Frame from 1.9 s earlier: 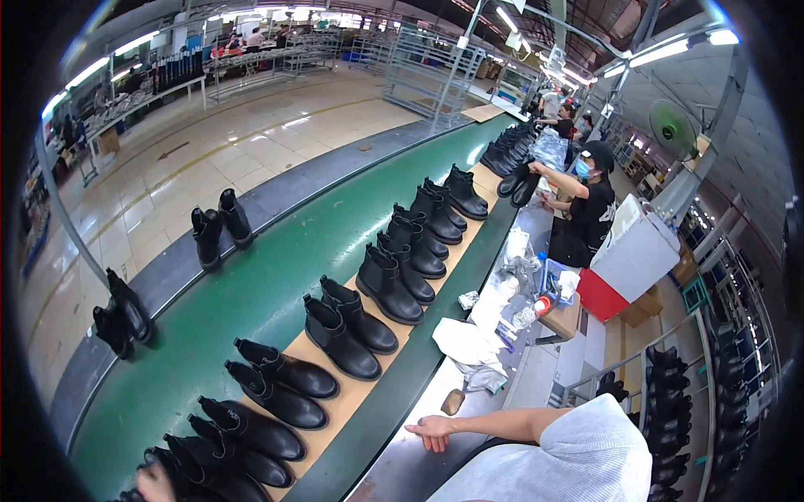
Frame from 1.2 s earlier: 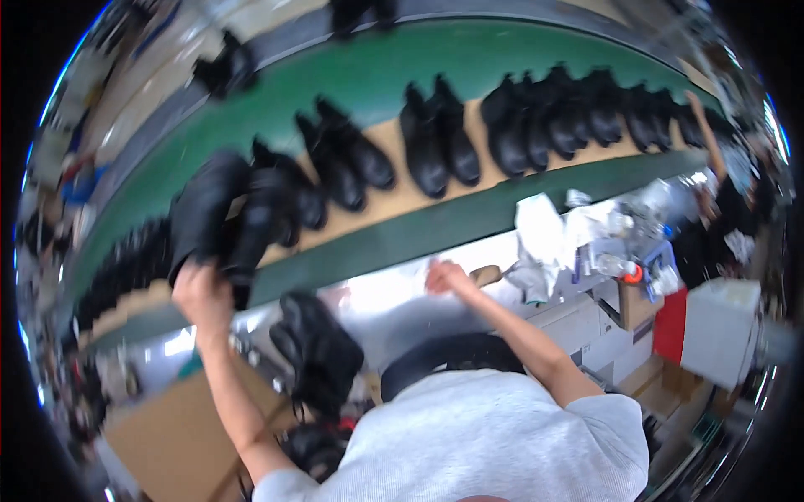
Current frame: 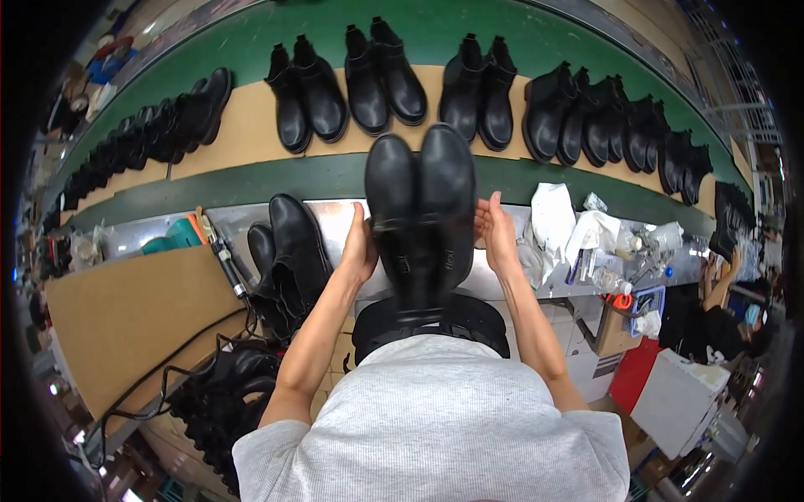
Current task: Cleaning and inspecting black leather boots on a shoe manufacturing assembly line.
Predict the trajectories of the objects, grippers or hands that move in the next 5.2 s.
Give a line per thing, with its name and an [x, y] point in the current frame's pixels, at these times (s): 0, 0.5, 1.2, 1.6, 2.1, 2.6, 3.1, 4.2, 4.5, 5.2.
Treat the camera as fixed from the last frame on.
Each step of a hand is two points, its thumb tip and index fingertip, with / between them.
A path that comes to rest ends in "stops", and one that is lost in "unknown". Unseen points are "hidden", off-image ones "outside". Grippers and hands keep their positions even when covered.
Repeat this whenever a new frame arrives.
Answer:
black leather ankle boot: [393, 213] [378, 201] [396, 203] [409, 198] [393, 143] [395, 224] [371, 238] [370, 247] [370, 265] [395, 314]
black leather ankle boot: [446, 207] [440, 198] [472, 200] [473, 195] [451, 139] [439, 227] [476, 235] [498, 262] [496, 286] [465, 199]
left hand: [366, 199]/[406, 208] [355, 200]/[395, 187] [354, 207]/[374, 197] [376, 190]/[383, 182] [365, 166]/[383, 176] [402, 210]/[382, 202] [380, 186]/[374, 183] [377, 187]/[384, 176] [371, 208]/[403, 195] [387, 220]/[418, 206]
right hand: [495, 197]/[471, 207] [472, 197]/[471, 181] [492, 181]/[473, 184] [490, 182]/[475, 191] [487, 159]/[465, 169] [445, 213]/[459, 204] [457, 193]/[459, 191] [504, 223]/[474, 205] [524, 255]/[489, 228] [344, 251]/[389, 119]

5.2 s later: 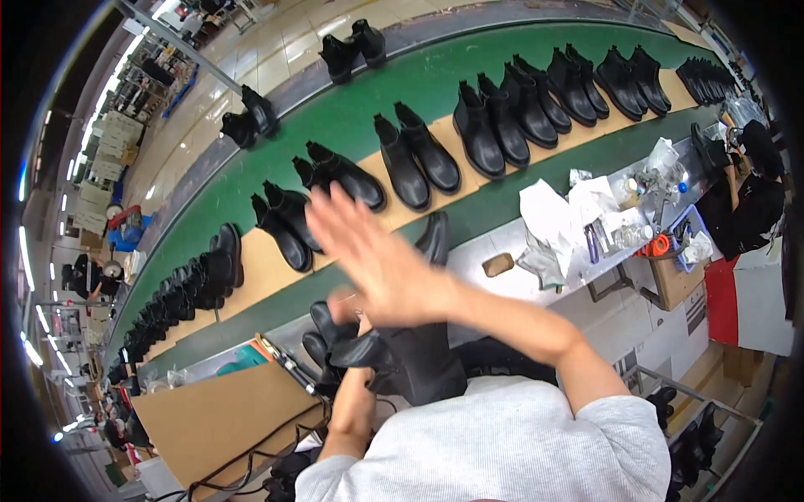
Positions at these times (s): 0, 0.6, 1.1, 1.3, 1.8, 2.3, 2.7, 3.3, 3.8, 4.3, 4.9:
black leather ankle boot: [408, 355] [324, 327] [360, 313] [390, 316] [406, 289] stops
black leather ankle boot: [431, 245] [431, 245] [426, 222] [456, 205] [443, 254] [462, 233] [468, 241] [488, 265] [511, 288] [470, 300] [471, 294]
white cloth with black stains: [549, 217] [549, 217] [549, 217] [549, 217] [549, 217] [549, 222] [617, 300] [605, 280] [620, 270] [528, 334] [524, 347]
left hand: [378, 289]/[401, 269] [284, 285]/[295, 270] [348, 274]/[319, 253] [390, 285]/[360, 262] [460, 303]/[413, 268] [450, 278]/[419, 246] [415, 264]/[404, 238] [426, 255]/[431, 244] [462, 280]/[466, 270] [469, 297]/[471, 284] [471, 298]/[473, 286]
right hand: [333, 317]/[323, 225] [409, 285]/[381, 261] [467, 241]/[451, 222] [475, 244]/[471, 232] [493, 284]/[497, 258] [564, 224]/[561, 211] [625, 293]/[625, 282] [610, 276]/[622, 256] [615, 242]/[604, 227] [493, 320]/[501, 314] [495, 322]/[502, 322]

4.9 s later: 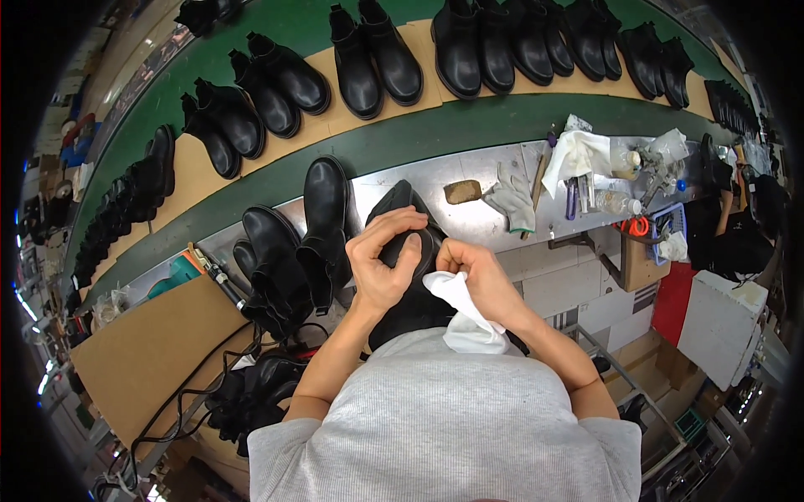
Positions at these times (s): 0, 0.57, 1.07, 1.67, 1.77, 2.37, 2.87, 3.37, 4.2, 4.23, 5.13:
black leather ankle boot: [408, 251] [407, 247] [407, 248] [410, 247] [409, 247] [410, 246] [410, 246] [433, 249] [444, 240] [445, 240] [450, 247]
white cloth with black stains: [467, 314] [468, 305] [474, 295] [470, 302] [471, 294] [477, 300] [476, 287] [469, 207] [474, 167] stops
small off-white rag: [577, 158] [577, 158] [577, 158] [577, 158] [577, 158] [577, 158] [577, 158] [577, 158] [577, 204] [583, 207] [605, 174]
left hand: [413, 240]/[419, 226] [411, 238]/[417, 222] [409, 238]/[417, 223] [408, 237]/[415, 222] [409, 237]/[416, 223] [407, 234]/[414, 221] [406, 234]/[413, 219] [405, 230]/[410, 216] [402, 222]/[409, 208] [403, 222]/[410, 208] [412, 221]/[417, 206]
right hand: [439, 273]/[447, 275] [433, 273]/[449, 272] [437, 264]/[448, 269] [434, 265]/[446, 269] [435, 263]/[448, 268] [433, 266]/[442, 267] [440, 251]/[446, 259] [482, 176]/[488, 172] [597, 185]/[598, 185] [606, 184]/[607, 180] [624, 167]/[621, 165]

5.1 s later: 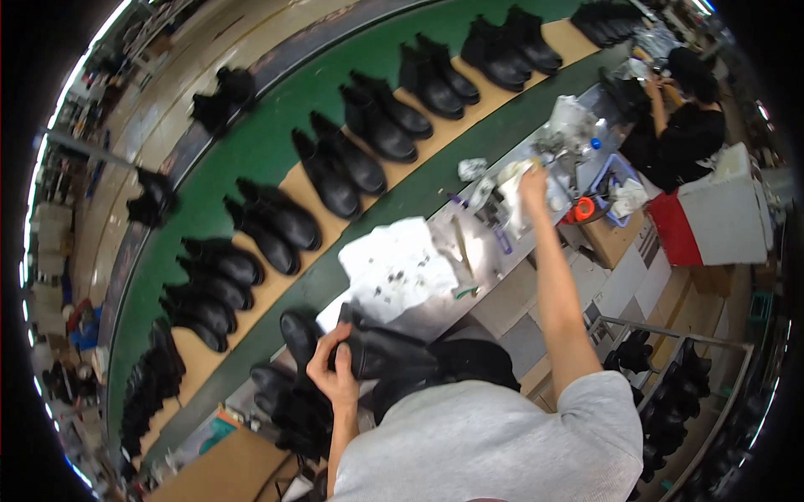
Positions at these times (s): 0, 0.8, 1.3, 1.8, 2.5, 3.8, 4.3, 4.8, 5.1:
black leather ankle boot: [300, 341] [300, 341] [300, 341] [300, 341] [300, 341] [300, 353] [223, 417] [143, 354] [176, 336]
black leather ankle boot: [383, 351] [363, 356] [359, 358] [360, 359] [351, 347] [335, 338] [249, 368] [159, 338] [189, 322]
white cloth with black stains: [396, 267] [396, 267] [396, 267] [396, 267] [390, 258] [441, 228] stops
small off-white rag: [515, 188] [412, 330] [404, 342] [408, 359] [473, 225] [473, 225] hidden hidden hidden
left hand: [343, 348]/[345, 334] [347, 349]/[347, 335] [345, 352]/[344, 338] [346, 351]/[346, 337] [319, 385]/[317, 365] [328, 366]/[320, 362] [227, 421]/[224, 408] [161, 358]/[159, 357] [173, 339]/[169, 345]
right hand: [529, 168]/[527, 168] [380, 344]/[370, 339] [386, 344]/[366, 337] [384, 350]/[371, 338] [413, 289]/[380, 265] [356, 327]/[355, 308] [385, 294]/[381, 296] [384, 301]/[407, 329] [388, 300]/[412, 330]

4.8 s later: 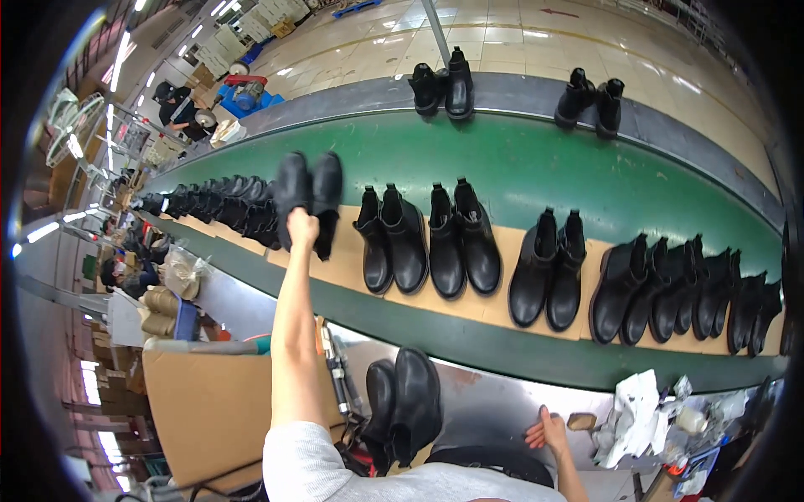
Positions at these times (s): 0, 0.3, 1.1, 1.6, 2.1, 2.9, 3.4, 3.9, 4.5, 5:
black leather ankle boot: [293, 195] [342, 215] [348, 268] stops
black leather ankle boot: [325, 201] [369, 220] [375, 262] stops
black leather ankle boot: [404, 238] [404, 238] [477, 370] [492, 409] [509, 396] [497, 414] [536, 410] [524, 348] [496, 393] [489, 394]
black leather ankle boot: [373, 241] [373, 241] [479, 321] [528, 405] [552, 402] [590, 424] [589, 399] [570, 364] [543, 409] [557, 409]
left hand: [309, 219]/[306, 214] [337, 216]/[325, 213] [466, 384]/[470, 377] [463, 402]/[477, 405] [487, 394]/[510, 394] [542, 421]/[549, 403] [516, 441]/[519, 378] [500, 372]/[522, 372] [491, 403]/[485, 392] [504, 377]/[487, 354]
right hand: [547, 408]/[530, 437] [550, 411]/[534, 442] [592, 385]/[585, 365] [553, 396]/[547, 392] [589, 409]/[569, 393] [609, 408]/[586, 393] [613, 387]/[607, 377] [594, 376]/[573, 375] [561, 404]/[557, 394] [548, 392]/[570, 358]

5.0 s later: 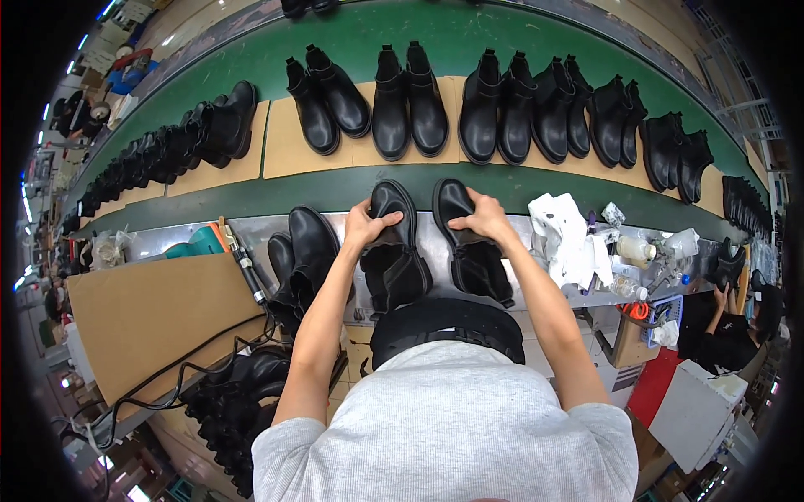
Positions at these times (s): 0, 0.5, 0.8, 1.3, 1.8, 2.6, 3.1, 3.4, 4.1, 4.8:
black leather ankle boot: [394, 245] [387, 261] [391, 274] [389, 286] [400, 287] [430, 283] [444, 279] [423, 277] [422, 282] [427, 283]
black leather ankle boot: [469, 242] [508, 264] [500, 250] [479, 270] stops
left hand: [400, 216]/[380, 203] [367, 203]/[393, 176] [365, 223]/[398, 214] [368, 240]/[392, 230] [389, 244]/[407, 220] [452, 251]/[411, 201] [463, 254]/[418, 200] [442, 246]/[401, 201] [439, 252]/[410, 203] [447, 254]/[418, 202]
right hand: [453, 226]/[469, 191] [521, 205]/[477, 187] [483, 213]/[479, 188] [571, 251]/[581, 258] [582, 258]/[581, 256] [476, 260]/[480, 251] [483, 256]/[491, 253] [594, 231]/[592, 232] [462, 246]/[465, 231] [461, 241]/[469, 231]

